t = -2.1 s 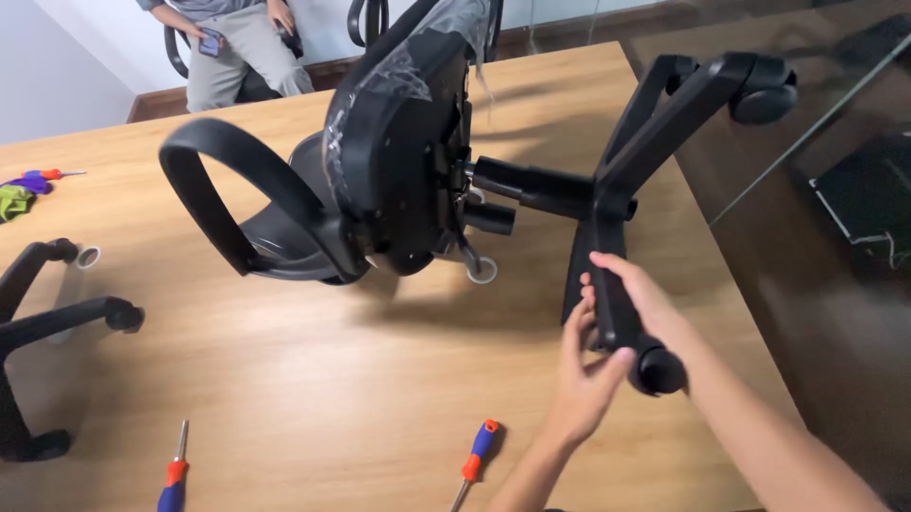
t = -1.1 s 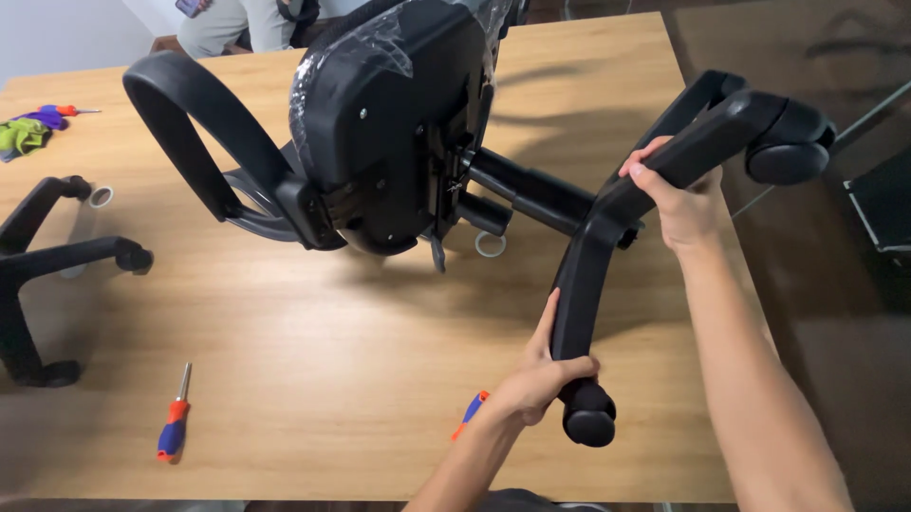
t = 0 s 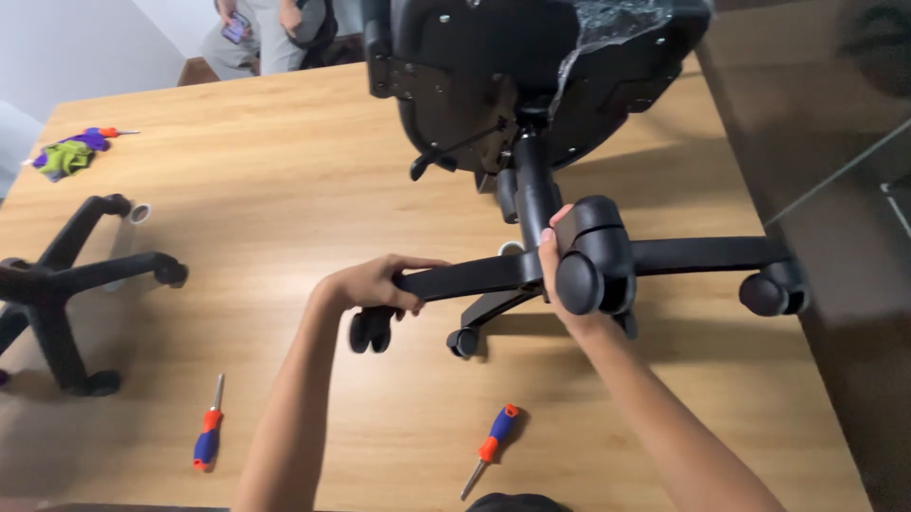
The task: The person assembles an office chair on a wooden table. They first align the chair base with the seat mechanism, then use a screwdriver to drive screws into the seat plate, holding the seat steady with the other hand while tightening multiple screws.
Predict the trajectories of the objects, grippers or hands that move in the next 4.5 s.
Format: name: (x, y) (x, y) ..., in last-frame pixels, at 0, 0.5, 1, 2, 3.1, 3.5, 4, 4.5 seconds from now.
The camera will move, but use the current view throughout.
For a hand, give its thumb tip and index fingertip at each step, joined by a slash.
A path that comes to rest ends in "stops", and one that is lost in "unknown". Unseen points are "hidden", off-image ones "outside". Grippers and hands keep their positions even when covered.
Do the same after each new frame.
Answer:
blue and orange screwdriver: (491, 447) (491, 447) (491, 447) (491, 447) (490, 402) (445, 395) (498, 163) (561, 91)
left hand: (414, 315)/(453, 270) (505, 296)/(488, 259) (498, 264)/(489, 256) (488, 370)/(495, 357) (512, 397)/(514, 367) (423, 297)/(419, 269) (463, 35)/(460, 105) (494, 35)/(512, 63)
right hand: (543, 231)/(549, 226) (527, 236)/(539, 225) (520, 240)/(537, 230) (520, 333)/(526, 317) (521, 399)/(525, 373) (494, 371)/(513, 332) (543, 196)/(556, 146) (566, 156)/(577, 134)

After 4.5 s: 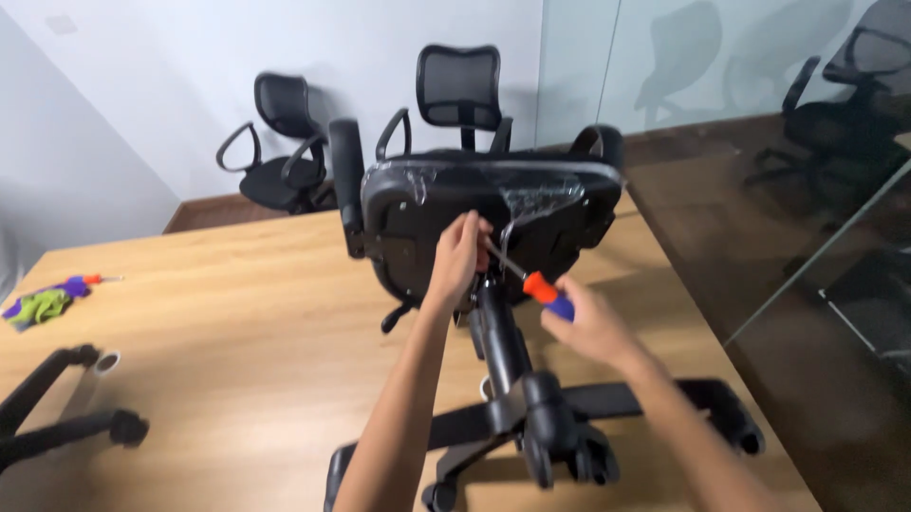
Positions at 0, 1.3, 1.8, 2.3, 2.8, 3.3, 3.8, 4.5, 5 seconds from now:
black office chair with plastic-wrapped seat: (492, 282) (492, 282) (491, 259) (477, 261) (473, 259) (468, 260) (468, 260) (467, 258) (462, 250)
blue and orange screwdriver: (535, 286) (524, 210) (537, 222) (530, 232) (520, 229) (512, 237) (508, 235) (507, 232) (507, 207)
left hand: (473, 215)/(489, 234) (502, 228)/(507, 220) (489, 182)/(505, 137) (461, 194)/(462, 143) (460, 204)/(445, 150) (455, 203)/(442, 149) (457, 208)/(442, 154) stops
right hand: (543, 316)/(550, 295) (529, 281)/(530, 285) (529, 283)/(534, 295) (530, 286)/(530, 290) (524, 285)/(527, 287) (522, 292)/(527, 291) (523, 287)/(522, 292) (529, 284)/(519, 290) (542, 281)/(524, 286)

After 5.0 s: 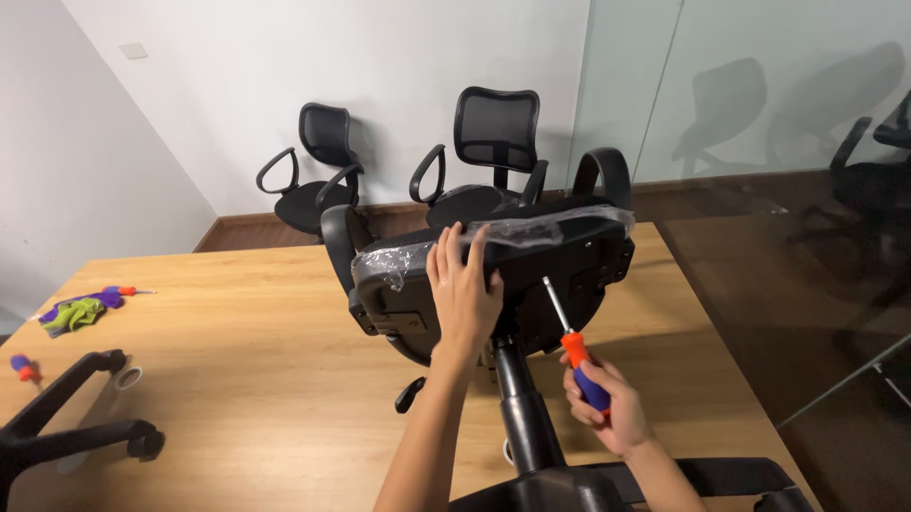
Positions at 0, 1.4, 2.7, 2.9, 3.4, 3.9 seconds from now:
black office chair with plastic-wrapped seat: (501, 327) (520, 343) stops
blue and orange screwdriver: (574, 346) (578, 362) (536, 353) (533, 353) (547, 369) (566, 363)
left hand: (494, 277)/(485, 227) (583, 376)/(588, 370) (553, 369)/(557, 318) (554, 370)/(554, 309) (549, 383)/(561, 304) (565, 373)/(564, 361)
right hand: (586, 362)/(565, 363) (596, 328)/(553, 346) (619, 336)/(571, 316) (616, 335)/(569, 316) (594, 354)/(562, 346) (583, 356)/(577, 343)

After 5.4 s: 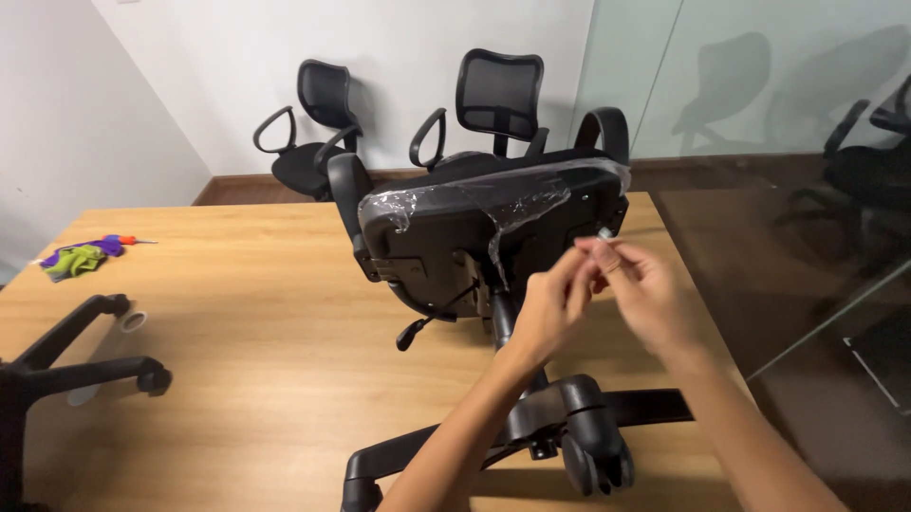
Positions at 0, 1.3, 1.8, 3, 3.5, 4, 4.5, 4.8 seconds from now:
black office chair with plastic-wrapped seat: (501, 284) (497, 263) (501, 260) (499, 277) stops
blue and orange screwdriver: (588, 260) (580, 281) (571, 283) (550, 286) stops
left hand: (599, 269)/(599, 267) (487, 158)/(483, 136) (506, 162)/(463, 131) (485, 219)/(470, 156) (482, 222)/(464, 159) stops
right hand: (593, 251)/(579, 250) (579, 292)/(567, 291) (570, 294)/(562, 299) (547, 292)/(542, 300) (553, 289)/(540, 294) stops

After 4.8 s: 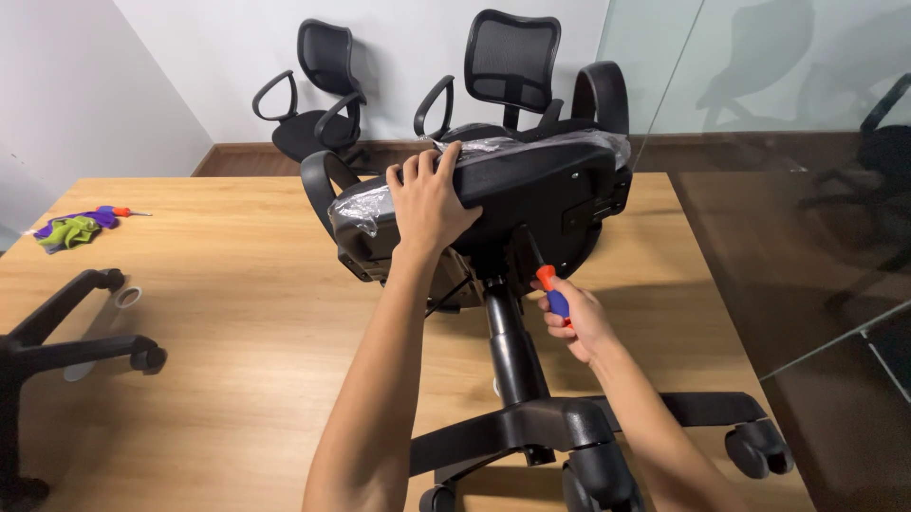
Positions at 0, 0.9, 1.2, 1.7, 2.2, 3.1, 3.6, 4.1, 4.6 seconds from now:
right hand: (555, 277)/(536, 284) (552, 277)/(534, 285) (550, 282)/(530, 288) (552, 279)/(531, 285) (551, 278)/(532, 285) (556, 278)/(530, 282) (551, 272)/(528, 278) (548, 269)/(537, 284) (533, 272)/(536, 282)

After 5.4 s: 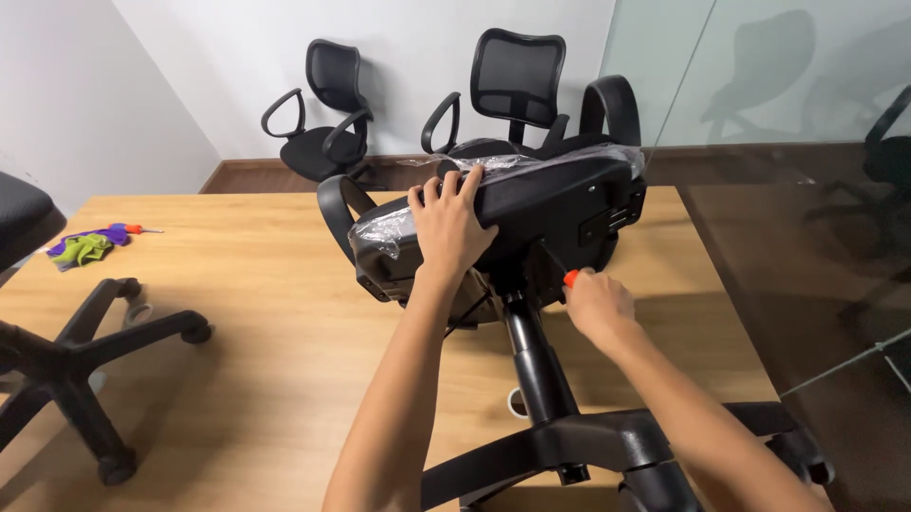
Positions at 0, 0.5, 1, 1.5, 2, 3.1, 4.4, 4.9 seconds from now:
left hand: (491, 230)/(477, 165) (489, 228)/(473, 164) (490, 227)/(474, 160) (548, 281)/(540, 263) (561, 272)/(578, 266) (552, 265)/(581, 271) (567, 264)/(578, 288) (585, 271)/(596, 288)
right hand: (564, 288)/(583, 286) (573, 286)/(558, 293) (570, 292)/(551, 301) (576, 286)/(559, 300) (586, 283)/(579, 285) (593, 289)/(567, 305) (596, 293)/(589, 295) (584, 289)/(582, 298)

